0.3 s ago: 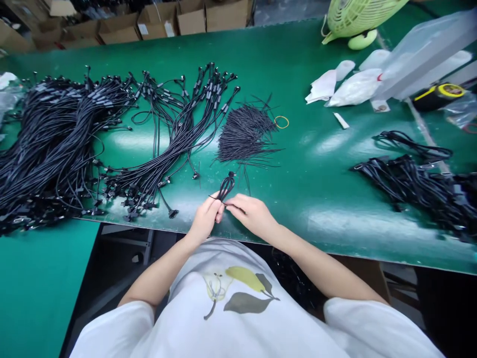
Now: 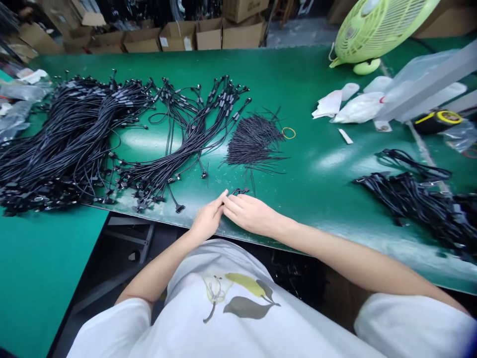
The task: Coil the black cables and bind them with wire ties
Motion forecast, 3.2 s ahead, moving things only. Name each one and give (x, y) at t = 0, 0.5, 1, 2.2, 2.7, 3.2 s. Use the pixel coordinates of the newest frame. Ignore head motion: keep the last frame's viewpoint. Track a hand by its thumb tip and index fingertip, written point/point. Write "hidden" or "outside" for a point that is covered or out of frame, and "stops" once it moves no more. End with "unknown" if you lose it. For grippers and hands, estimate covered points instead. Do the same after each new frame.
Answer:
black cable: (237, 194) (245, 201) (224, 192) (227, 199) (247, 181) (252, 197)
black wire tie: (237, 203) (230, 200) (222, 196) hidden hidden hidden
left hand: (224, 206)/(228, 190) (226, 215)/(226, 194) (214, 189)/(229, 188) (232, 207)/(235, 200) unknown
right hand: (229, 212)/(227, 210) (235, 215)/(238, 217) (225, 193)/(227, 204) (230, 207)/(237, 217) (248, 207)/(251, 187) (267, 215)/(264, 202)

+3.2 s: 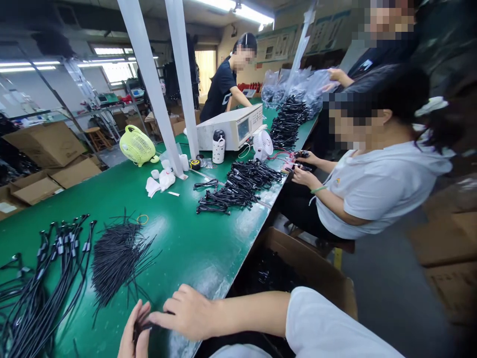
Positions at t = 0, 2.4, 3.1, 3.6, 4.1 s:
left hand: (143, 322)/(144, 303) outside unknown
right hand: (169, 321)/(153, 315) (151, 240)/(153, 243) outside (112, 295)/(112, 291) (124, 279)/(133, 264)

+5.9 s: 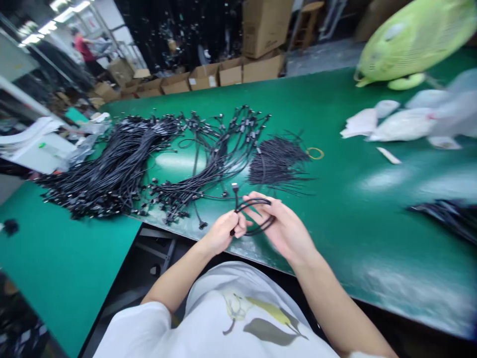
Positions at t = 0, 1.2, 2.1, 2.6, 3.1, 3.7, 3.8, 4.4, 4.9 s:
black cable: (253, 214) (256, 240) (273, 218) (258, 210) (278, 222) (283, 229) (283, 226) (268, 211) (265, 213)
left hand: (239, 212)/(245, 225) (264, 233)/(264, 243) (276, 224)/(273, 228) (262, 208)/(264, 208) (281, 230)/(278, 239) (290, 232)/(284, 238) (289, 230)/(283, 236) (270, 217)/(267, 225) (268, 220)/(265, 227)
right hand: (270, 198)/(256, 196) (252, 199)/(252, 205) (276, 203)/(272, 192) (252, 233)/(256, 206) (280, 199)/(276, 197) (287, 196)/(283, 207) (287, 195)/(285, 207) (300, 188)/(298, 175) (319, 181)/(317, 179)

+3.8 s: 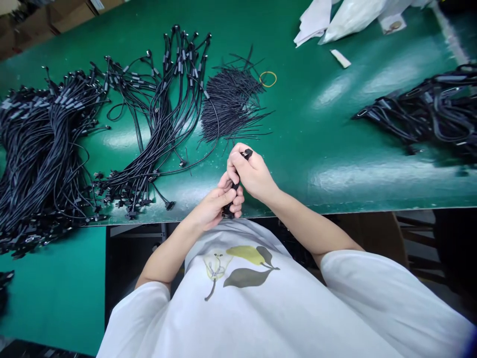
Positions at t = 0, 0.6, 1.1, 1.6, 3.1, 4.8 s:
black cable: (236, 186) (220, 173) (217, 177) (223, 176) (204, 190) (221, 192)
black wire tie: hidden hidden (260, 115) (221, 186) (203, 188) hidden
left hand: (241, 189)/(241, 193) (222, 180)/(223, 188) (220, 185)/(221, 191) (221, 184)/(225, 171) (200, 173)/(218, 169) (230, 192)/(226, 173)
right hand: (230, 150)/(234, 163) (251, 132)/(248, 116) (269, 115)/(267, 114) (225, 189)/(223, 190) (206, 191)/(211, 194) (228, 204)/(227, 192)

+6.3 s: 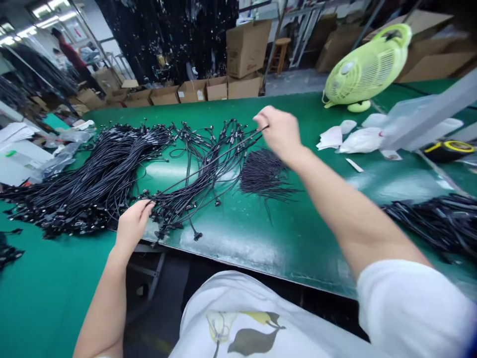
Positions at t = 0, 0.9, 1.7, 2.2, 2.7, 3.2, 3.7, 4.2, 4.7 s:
black cable: (209, 165) (163, 166) (222, 194) (235, 215) (235, 217) (238, 225) (248, 237) (256, 240) (230, 222)
left hand: (154, 207)/(157, 202) (65, 223)/(78, 228) (184, 202)/(195, 202) (236, 223)/(244, 221) (229, 215)/(235, 221) (234, 228)/(238, 235) (255, 250)/(255, 253) (257, 234)/(262, 257) (224, 207)/(229, 216)

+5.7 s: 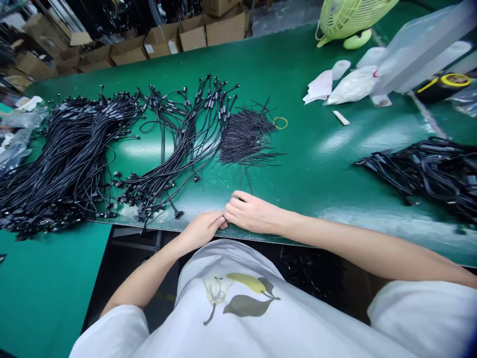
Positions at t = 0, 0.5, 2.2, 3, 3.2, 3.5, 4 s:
left hand: (226, 217)/(226, 228) (233, 218)/(229, 225) (228, 214)/(221, 227) (227, 213)/(226, 227) (228, 214)/(228, 225) (232, 225)/(227, 232) (216, 195)/(221, 206)
right hand: (230, 215)/(234, 217) (238, 215)/(244, 218) (223, 218)/(216, 222) (232, 213)/(237, 216) (233, 215)/(232, 214) (238, 220)/(241, 222) (266, 154)/(266, 155)

